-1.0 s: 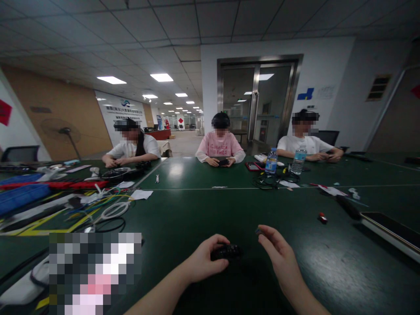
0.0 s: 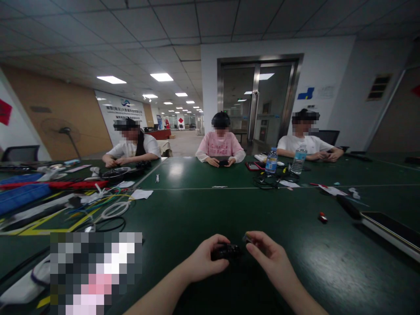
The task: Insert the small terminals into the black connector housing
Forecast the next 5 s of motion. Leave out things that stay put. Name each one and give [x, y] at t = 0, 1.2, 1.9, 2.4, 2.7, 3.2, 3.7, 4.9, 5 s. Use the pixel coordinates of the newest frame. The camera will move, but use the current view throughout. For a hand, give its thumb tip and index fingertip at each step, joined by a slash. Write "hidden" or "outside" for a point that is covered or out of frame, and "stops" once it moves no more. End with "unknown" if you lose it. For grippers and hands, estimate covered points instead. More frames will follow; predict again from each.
small metal terminal: [245, 239] [234, 259] [232, 256] [232, 253] [232, 249] stops
right hand: [247, 245]/[244, 236] [239, 268]/[230, 260] [238, 265]/[231, 260] [238, 261]/[229, 254] [239, 256]/[234, 240] [238, 258]/[235, 240] [238, 255]/[235, 243] [239, 255]/[233, 245] [239, 255]/[232, 247]

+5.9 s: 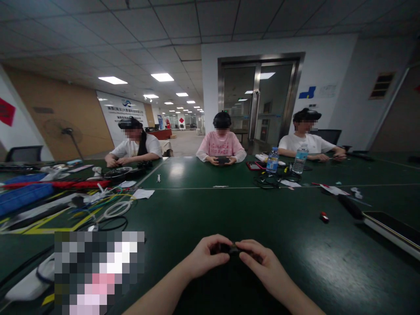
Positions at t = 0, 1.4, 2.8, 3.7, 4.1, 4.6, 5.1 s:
left hand: [230, 260]/[233, 246] [228, 262]/[231, 246] [227, 262]/[231, 241] [232, 273]/[232, 251] stops
right hand: [239, 254]/[233, 246] [239, 256]/[234, 245] [239, 256]/[234, 244] [239, 258]/[233, 244] [239, 258]/[233, 244] [238, 260]/[232, 245] [237, 262]/[232, 255]

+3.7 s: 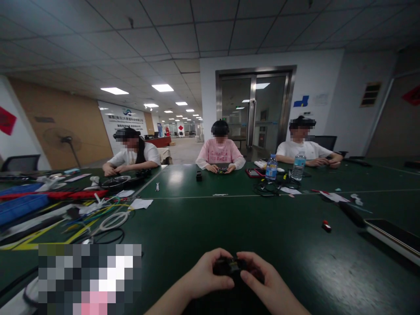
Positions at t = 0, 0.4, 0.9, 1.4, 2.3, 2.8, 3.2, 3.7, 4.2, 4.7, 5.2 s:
small metal terminal: [234, 265] [234, 265] [234, 266] [235, 270] stops
right hand: [241, 272]/[235, 256] [241, 272]/[235, 256] [240, 273]/[233, 257] [239, 276]/[233, 268] [239, 278]/[234, 269] [239, 278]/[232, 267] [239, 280]/[233, 271] [239, 282]/[233, 270] [238, 279]/[233, 272] stops

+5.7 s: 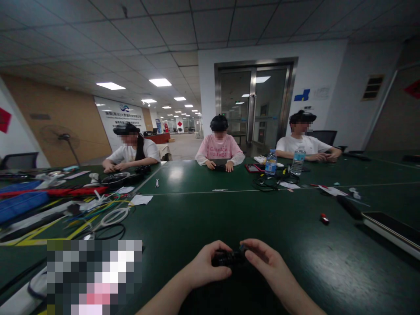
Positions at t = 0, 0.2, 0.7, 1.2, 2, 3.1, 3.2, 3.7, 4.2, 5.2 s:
black connector housing: [228, 259] [227, 256] [225, 255] [226, 254] [227, 256] [227, 256] [227, 255] [228, 260] [224, 260] [221, 266]
small metal terminal: [242, 249] [251, 239] [270, 230] [269, 230] [257, 235] [234, 257] [234, 256] [235, 261] [231, 262] [232, 269]
left hand: [229, 275]/[232, 256] [229, 274]/[231, 253] [229, 270]/[228, 251] [228, 270]/[230, 248] [231, 271]/[230, 250] [230, 270]/[229, 249] [230, 271]/[229, 249] [230, 275]/[231, 252] [226, 274]/[227, 253] [219, 280]/[228, 255]
right hand: [244, 252]/[240, 244] [254, 241]/[251, 233] [273, 230]/[271, 225] [273, 230]/[269, 227] [260, 237]/[257, 232] [240, 267]/[235, 247] [242, 264]/[236, 247] [244, 268]/[238, 249] [240, 269]/[235, 250] [235, 276]/[228, 264]

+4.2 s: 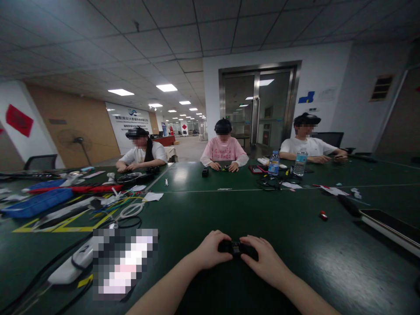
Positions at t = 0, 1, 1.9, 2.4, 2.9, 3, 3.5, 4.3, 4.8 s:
left hand: [232, 259]/[232, 242] [226, 263]/[233, 243] [229, 261]/[232, 245] [229, 260]/[232, 246] [230, 266]/[231, 242] [230, 265]/[232, 242] [231, 268]/[233, 244] [230, 263]/[234, 246] [231, 262]/[234, 246]
right hand: [244, 256]/[240, 240] [240, 261]/[233, 251] stops

